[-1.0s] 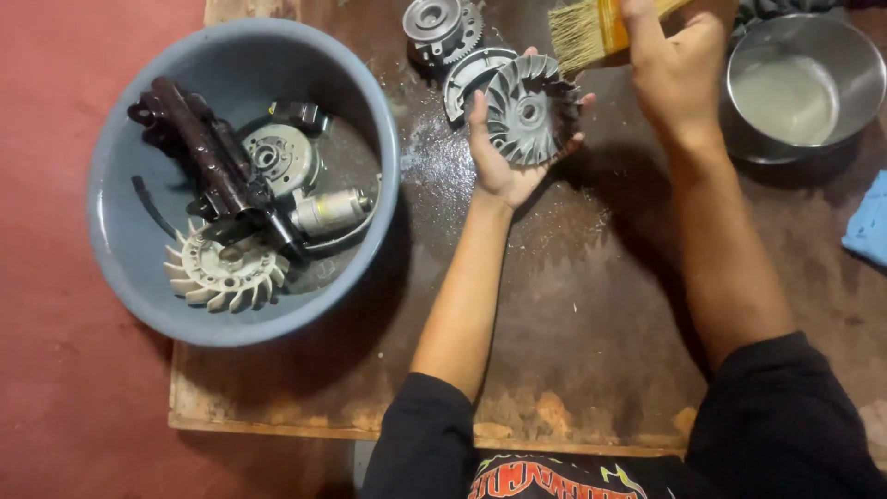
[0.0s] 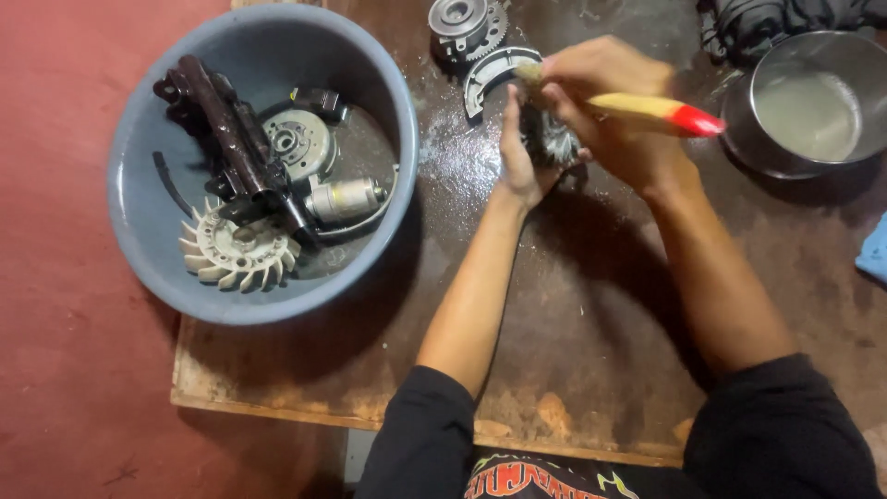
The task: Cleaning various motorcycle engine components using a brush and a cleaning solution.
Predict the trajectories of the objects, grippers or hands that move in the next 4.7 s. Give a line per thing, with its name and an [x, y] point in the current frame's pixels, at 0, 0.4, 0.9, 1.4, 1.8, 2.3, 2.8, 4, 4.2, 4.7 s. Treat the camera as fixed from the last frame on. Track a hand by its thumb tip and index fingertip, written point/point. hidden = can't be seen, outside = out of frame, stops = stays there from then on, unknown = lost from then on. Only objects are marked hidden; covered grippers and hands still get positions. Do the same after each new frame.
gray metal finned pulley: [550, 128] [553, 115] [555, 109] [541, 108] [530, 110] [544, 104] [548, 106] [536, 114] stops
yellow paintbrush with red tip: [624, 105] [614, 83] [591, 90] [590, 108] [591, 118] [597, 107] [636, 98] [627, 112] [643, 108] [665, 109]
left hand: [502, 97]/[563, 95] [493, 90]/[566, 87] [494, 87]/[564, 101] [481, 95]/[565, 94] [469, 94]/[549, 70] [477, 87]/[553, 64] [498, 81]/[551, 53] [490, 86]/[558, 61] [490, 89]/[554, 66] [499, 85]/[564, 61]
right hand: [555, 88]/[558, 77] [556, 109]/[565, 96] [554, 121]/[555, 106] [547, 128]/[548, 112] [551, 139]/[546, 126] [570, 127]/[562, 109] [587, 126]/[568, 106] [567, 153]/[555, 135] [582, 142]/[574, 120] [586, 148]/[582, 127]

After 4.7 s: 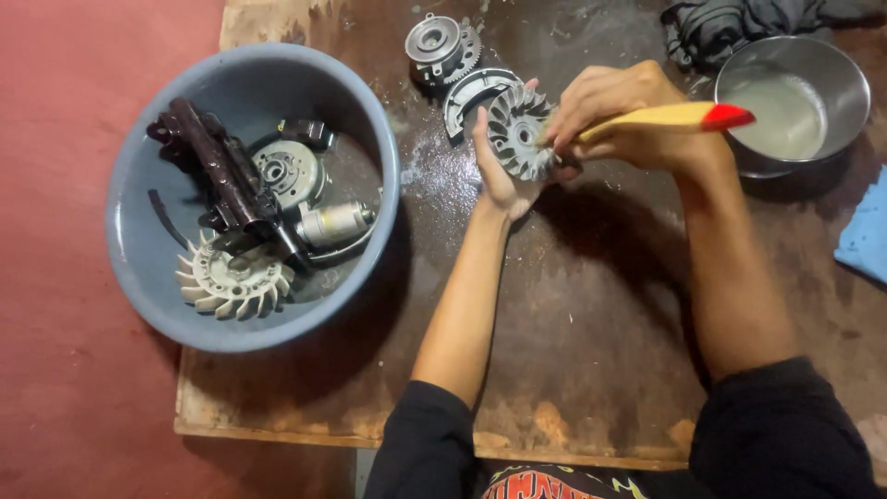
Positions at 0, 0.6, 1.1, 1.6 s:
yellow paintbrush with red tip: [638, 122] [653, 77] [641, 82] [616, 101]
left hand: [480, 107]/[541, 80] [505, 114]/[557, 98] [475, 119]/[517, 90] [516, 125]/[550, 114]
right hand: [565, 163]/[560, 143] [579, 93]/[586, 87] [569, 91]/[568, 95] [572, 80]/[577, 85]

